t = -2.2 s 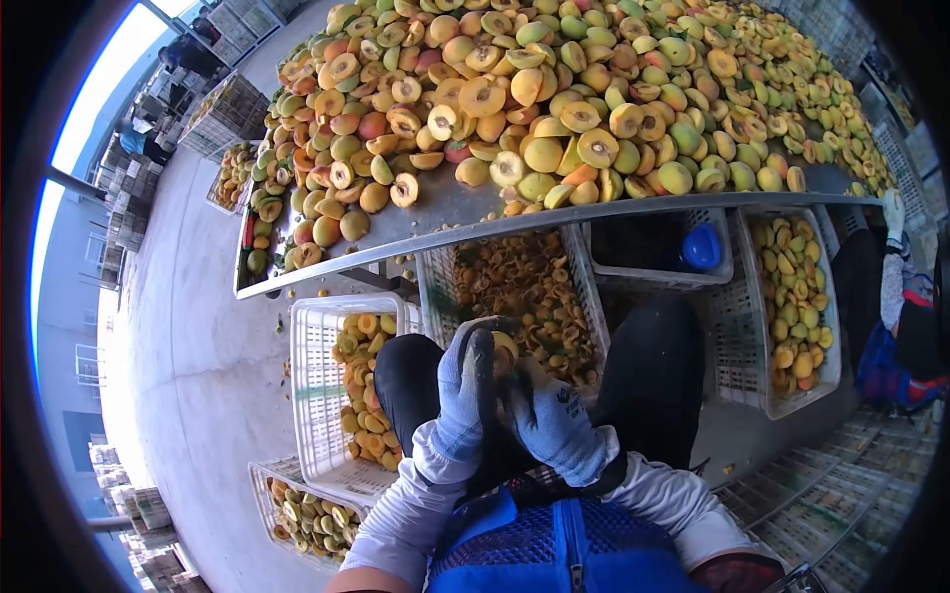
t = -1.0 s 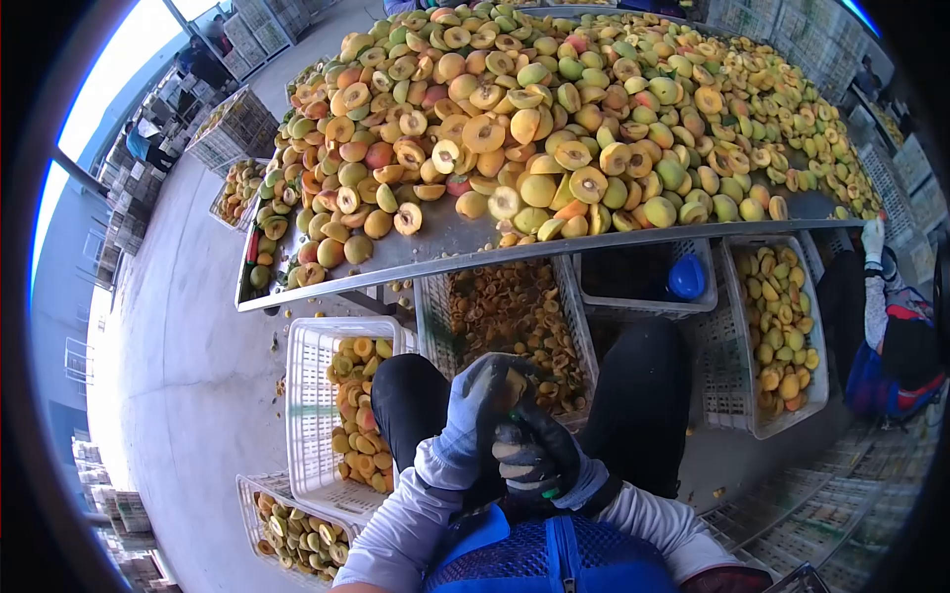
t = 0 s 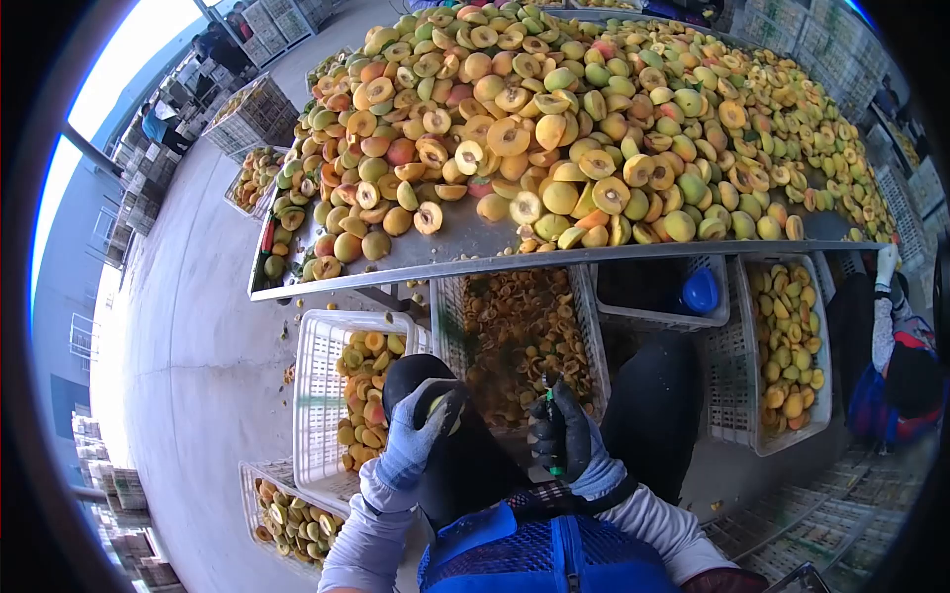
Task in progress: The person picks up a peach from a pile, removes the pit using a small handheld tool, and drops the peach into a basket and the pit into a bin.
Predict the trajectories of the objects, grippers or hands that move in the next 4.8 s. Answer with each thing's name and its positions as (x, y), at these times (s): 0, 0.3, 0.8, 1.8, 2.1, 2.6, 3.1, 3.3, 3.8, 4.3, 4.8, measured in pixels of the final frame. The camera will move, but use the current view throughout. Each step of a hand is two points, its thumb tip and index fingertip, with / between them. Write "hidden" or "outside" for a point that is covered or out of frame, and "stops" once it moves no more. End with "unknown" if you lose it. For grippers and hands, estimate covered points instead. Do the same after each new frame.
green-handled pitting tool: (551, 403) (549, 399) (574, 183) (530, 126) (518, 155) (572, 309) (555, 354) (555, 325) (533, 381) (523, 431) (527, 437)
yellow-orange peach half: hidden hidden hidden (453, 250) (453, 250) (456, 244) (480, 256) (517, 329) (495, 378) (508, 405) (503, 411)
orange peach half: hidden hidden hidden (493, 168) (487, 213) stops
large orange peach half: hidden hidden hidden (517, 172) (513, 211) stops
left hand: (455, 402)/(460, 386) (361, 411)/(351, 402) (348, 203)/(335, 187) (438, 174)/(427, 146) (419, 195)/(405, 160) (456, 253)/(430, 229) (485, 256)/(480, 245) (520, 327)/(516, 318) (478, 351)/(507, 354) (494, 388)/(508, 382) (518, 394)/(528, 388)
right hand: (562, 383)/(541, 410) (558, 373)/(540, 398) (568, 201)/(572, 187) (528, 138)/(531, 114) (522, 166)/(509, 133) (552, 317)/(552, 309) (535, 366)/(535, 353) (533, 341)/(543, 314) (525, 398)/(540, 387) (506, 443)/(519, 423) (529, 434)/(510, 453)

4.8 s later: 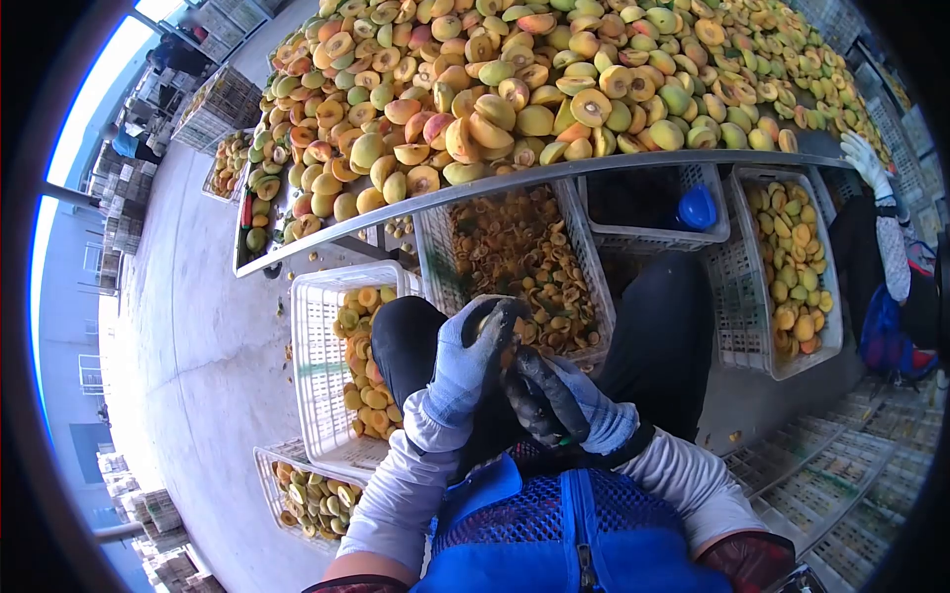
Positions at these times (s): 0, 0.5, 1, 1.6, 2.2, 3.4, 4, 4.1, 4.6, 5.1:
green-handled pitting tool: (526, 360) (531, 367) (547, 332) (546, 319) (540, 308) (534, 344) (545, 359) (547, 352) (544, 374) (543, 355)
yellow-orange peach half: (500, 339) (512, 335) (411, 338) (363, 351) hidden hidden hidden hidden hidden hidden
orange peach half: (462, 139) (462, 139) (462, 139) (462, 139) (460, 133) (507, 321) (523, 316) (521, 313) (530, 329) (459, 355)
peach pit with orange flesh: hidden (498, 360) (518, 391) hidden hidden hidden hidden hidden hidden hidden
left hand: (510, 313)/(521, 306) (509, 325)/(518, 308) (409, 317)/(413, 295) (340, 337)/(357, 324) (476, 141)/(452, 118) (502, 302)/(509, 286) (532, 300)/(532, 277) (526, 298)/(529, 280) (535, 318)/(541, 295) (418, 338)/(440, 314)
right hand: (528, 357)/(510, 381) (549, 345)/(539, 383) (542, 333)/(529, 346) (521, 338)/(516, 333) (529, 319)/(522, 307) (526, 357)/(536, 334) (565, 346)/(550, 381) (559, 344)/(547, 375) (555, 361)/(545, 398) (560, 341)/(534, 376)

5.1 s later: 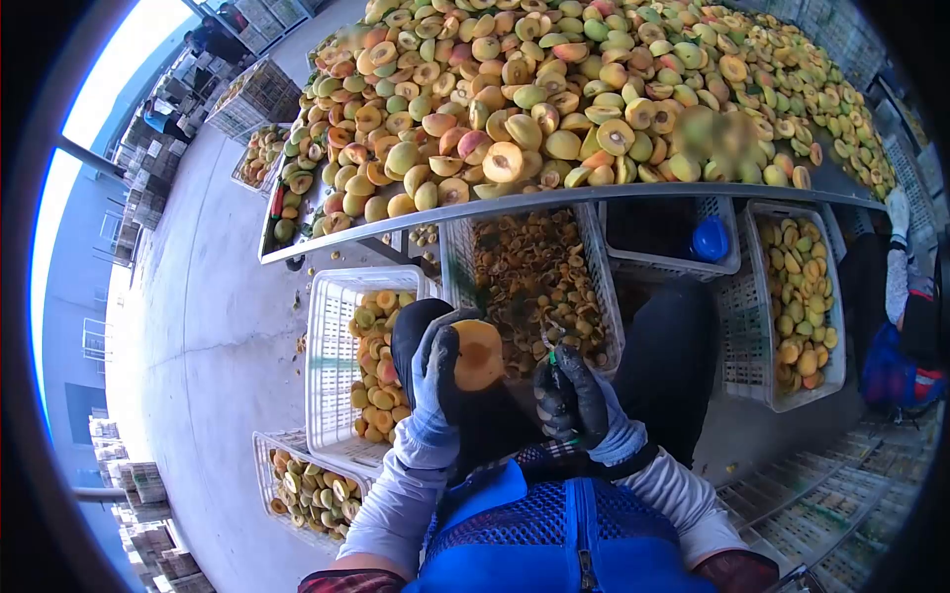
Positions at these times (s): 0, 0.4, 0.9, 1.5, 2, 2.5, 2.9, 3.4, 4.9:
green-handled pitting tool: (554, 360) (544, 335) (580, 297) (557, 317) (570, 344) (563, 362) (564, 358) (550, 376) (567, 368)
large orange peach half: (503, 162) (503, 162) (507, 173) (525, 297) (551, 325) (548, 328) (545, 329) (549, 339) (560, 327)
left hand: (441, 332)/(461, 314) (428, 241)/(420, 235) (517, 173)/(497, 160) (499, 267)/(525, 268) (533, 292)/(551, 289) (553, 312)/(555, 298) (547, 316)/(548, 300) (552, 328)/(554, 309) (560, 315)/(563, 293)
right hand: (570, 349)/(544, 379) (555, 333)/(533, 358) (586, 295)/(564, 309) (546, 325)/(569, 317) (558, 357)/(589, 346) (553, 368)/(561, 355) (558, 366)/(562, 360) (546, 384)/(538, 384) (575, 353)/(561, 392)

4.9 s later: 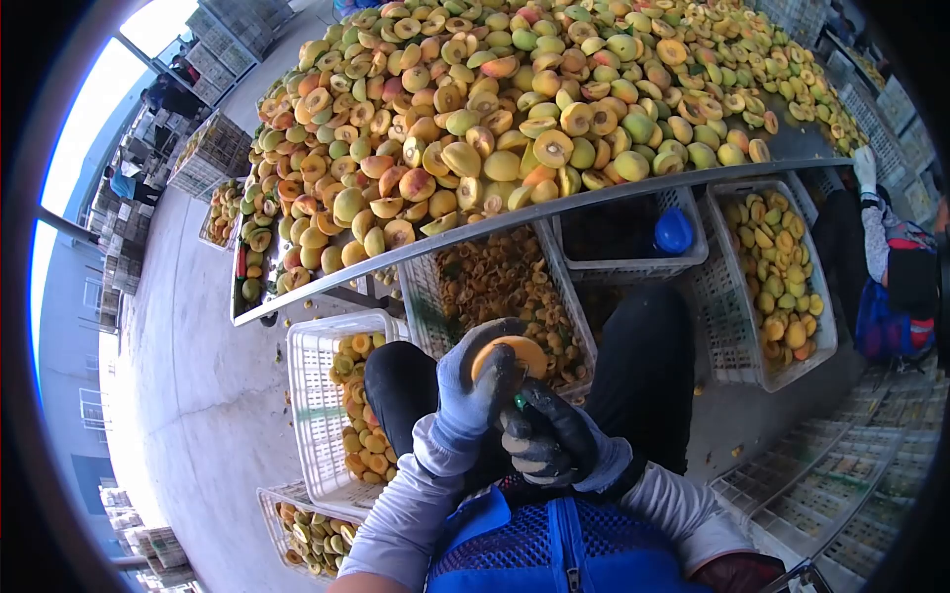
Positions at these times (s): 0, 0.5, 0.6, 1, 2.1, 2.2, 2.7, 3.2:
green-handled pitting tool: (521, 403) (516, 385) (510, 377) (524, 347) (517, 326) (519, 334) (519, 347) (522, 389)
large orange peach half: (509, 363) (337, 377) hidden hidden hidden hidden hidden hidden
greenish-yellow peach half: (439, 224) (439, 224) (439, 224) (446, 217) (478, 342) (463, 344) (467, 359) (497, 365)
peach pit with orange flesh: hidden (509, 363) (505, 352) (521, 322) (515, 301) (518, 309) hidden hidden
left hand: (505, 352)/(508, 328) (345, 375)/(329, 364) (341, 363)/(323, 356) (465, 218)/(435, 208) (455, 337)/(470, 326) (443, 336)/(455, 326) (460, 342)/(467, 334) (476, 348)/(488, 335)
right hand: (528, 387)/(518, 428) (529, 371)/(513, 402) (520, 367)/(500, 394) (529, 334)/(509, 356) (501, 347)/(502, 331) (505, 356)/(505, 347) (508, 365)/(498, 356) (507, 402)/(528, 383)

